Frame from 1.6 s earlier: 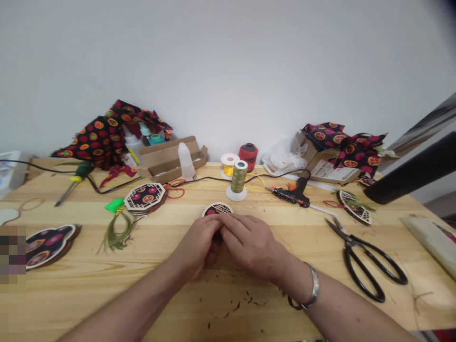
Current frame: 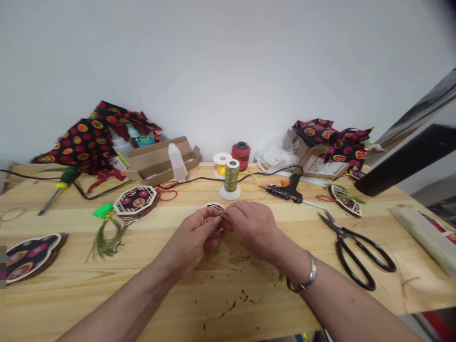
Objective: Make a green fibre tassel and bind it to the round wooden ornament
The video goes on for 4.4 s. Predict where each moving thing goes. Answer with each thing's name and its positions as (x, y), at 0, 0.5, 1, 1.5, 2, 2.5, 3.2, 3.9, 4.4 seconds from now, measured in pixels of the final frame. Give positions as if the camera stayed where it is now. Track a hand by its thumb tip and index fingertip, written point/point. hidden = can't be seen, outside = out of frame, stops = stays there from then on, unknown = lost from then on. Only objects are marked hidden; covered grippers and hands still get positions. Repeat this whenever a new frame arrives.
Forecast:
green fibre tassel: (222, 218) (222, 218) (223, 219) (222, 218) (209, 227) (214, 227) (212, 222) (209, 215) (210, 213)
green thread spool: (231, 179) (231, 179) (231, 179) (231, 179) (231, 179) (212, 181) (195, 178) stops
yellow cord: (251, 178) (251, 178) (251, 178) (251, 178) (251, 178) (242, 180) (234, 182) (225, 204) (230, 207)
left hand: (225, 216)/(224, 219) (225, 215)/(225, 223) (225, 217)/(226, 224) (223, 217)/(226, 225) (220, 216)/(221, 227) (220, 223)/(222, 234) (216, 217)/(218, 228) (212, 211)/(216, 219) (213, 210)/(213, 214)
right hand: (229, 217)/(229, 221) (231, 217)/(230, 222) (230, 217)/(231, 223) (228, 217)/(228, 222) (251, 185)/(246, 187) (211, 184)/(216, 182) (243, 185)/(243, 188) (233, 216)/(230, 222) (236, 230)/(228, 229)

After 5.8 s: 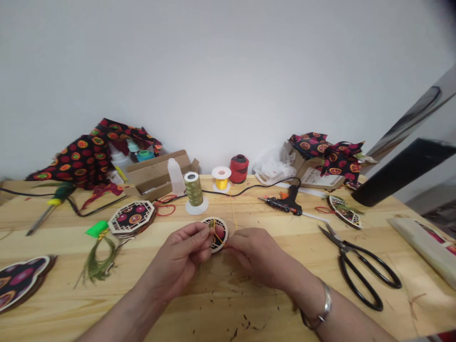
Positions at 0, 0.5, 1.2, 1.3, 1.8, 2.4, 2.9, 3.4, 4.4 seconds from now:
green fibre tassel: (212, 231) (215, 236) (215, 235) (217, 238) (225, 248) (224, 243) stops
yellow cord: (225, 237) (220, 221) (227, 216) (227, 215) (228, 226) stops
left hand: (214, 230)/(213, 234) (215, 233)/(218, 239) (218, 233)/(221, 239) (220, 237)/(223, 242) (228, 250)/(225, 261) (225, 244)/(223, 254) stops
right hand: (230, 249)/(227, 255) (222, 269)/(223, 212) (240, 237)/(229, 222) (236, 240)/(227, 224) (234, 252)/(233, 252) (232, 247)/(227, 245) (234, 246)/(234, 246) (231, 244)/(222, 248) (239, 240)/(229, 248)

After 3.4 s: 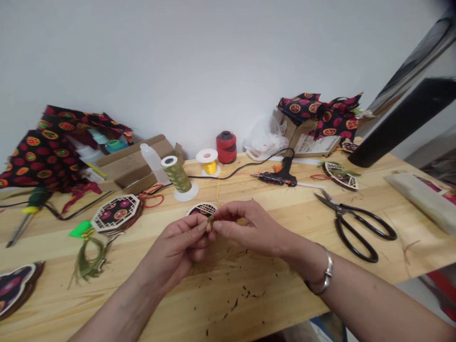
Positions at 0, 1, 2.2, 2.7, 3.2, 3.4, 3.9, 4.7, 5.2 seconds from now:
green fibre tassel: (210, 221) (213, 223) (201, 219) (203, 220) (182, 208) (184, 209) (199, 215) (203, 217) (210, 222)
yellow cord: (217, 203) (217, 206) (249, 215) (240, 216) (220, 212) (218, 212) (216, 216) (212, 217) (217, 220)
left hand: (212, 224)/(211, 230) (214, 225)/(214, 233) (201, 218)/(202, 225) (203, 218)/(206, 226) (185, 209)/(190, 215) (186, 210)/(192, 215) (199, 216)/(207, 223) (202, 217)/(206, 225) (208, 224)/(213, 231)
right hand: (218, 225)/(210, 230) (227, 220)/(217, 229) (276, 242)/(272, 246) (261, 225)/(261, 235) (230, 212)/(221, 211) (229, 219)/(224, 222) (222, 222)/(221, 224) (218, 225)/(210, 232) (226, 223)/(221, 224)

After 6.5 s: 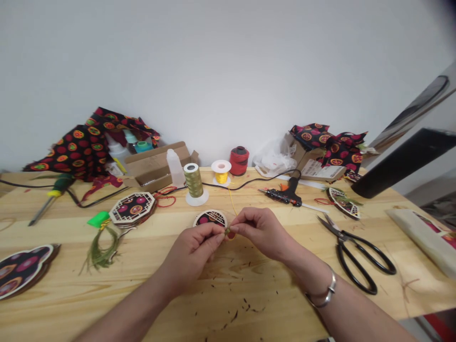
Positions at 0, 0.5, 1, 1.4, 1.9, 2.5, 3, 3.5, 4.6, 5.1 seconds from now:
yellow cord: (232, 232) (233, 236) (232, 232) (231, 236) (232, 235) (232, 234) (233, 225) (231, 228) (234, 215) (235, 218)
large black scissors: (353, 248) (353, 248) (353, 248) (353, 248) (353, 248) (353, 248) (353, 248) (353, 248) (349, 246) (322, 290)
left hand: (224, 235)/(229, 242) (226, 239)/(230, 249) (225, 240)/(229, 252) (226, 239)/(229, 249) (226, 237)/(230, 247) (223, 233)/(228, 237) (226, 242)/(238, 246) (224, 237)/(228, 245) (220, 231)/(225, 236) (220, 232)/(227, 236)
right hand: (231, 228)/(230, 232) (231, 226)/(228, 234) (236, 235)/(224, 231) (234, 233)/(227, 234) (235, 230)/(231, 235) (239, 226)/(236, 235) (235, 232)/(236, 238) (235, 227)/(232, 231) (354, 255)/(353, 246) (315, 295)/(301, 274)

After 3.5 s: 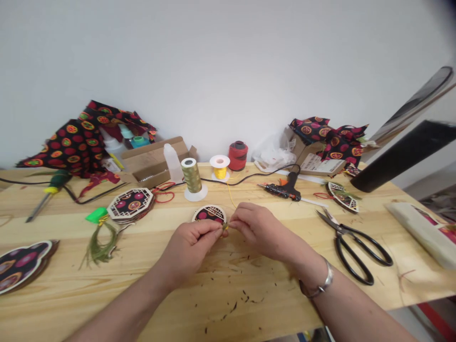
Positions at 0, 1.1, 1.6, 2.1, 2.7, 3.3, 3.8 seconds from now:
yellow cord: (229, 222) (232, 210) (234, 213) (228, 212) (226, 217) (224, 220) (222, 224)
large black scissors: (351, 240) (347, 239) (320, 280) (288, 270) (249, 257) stops
left hand: (223, 232)/(227, 240) (219, 226)/(224, 230) (218, 226)/(225, 230) (218, 227)/(227, 232) stops
right hand: (233, 221)/(231, 226) (352, 248)/(351, 239) (312, 286)/(299, 267) unknown

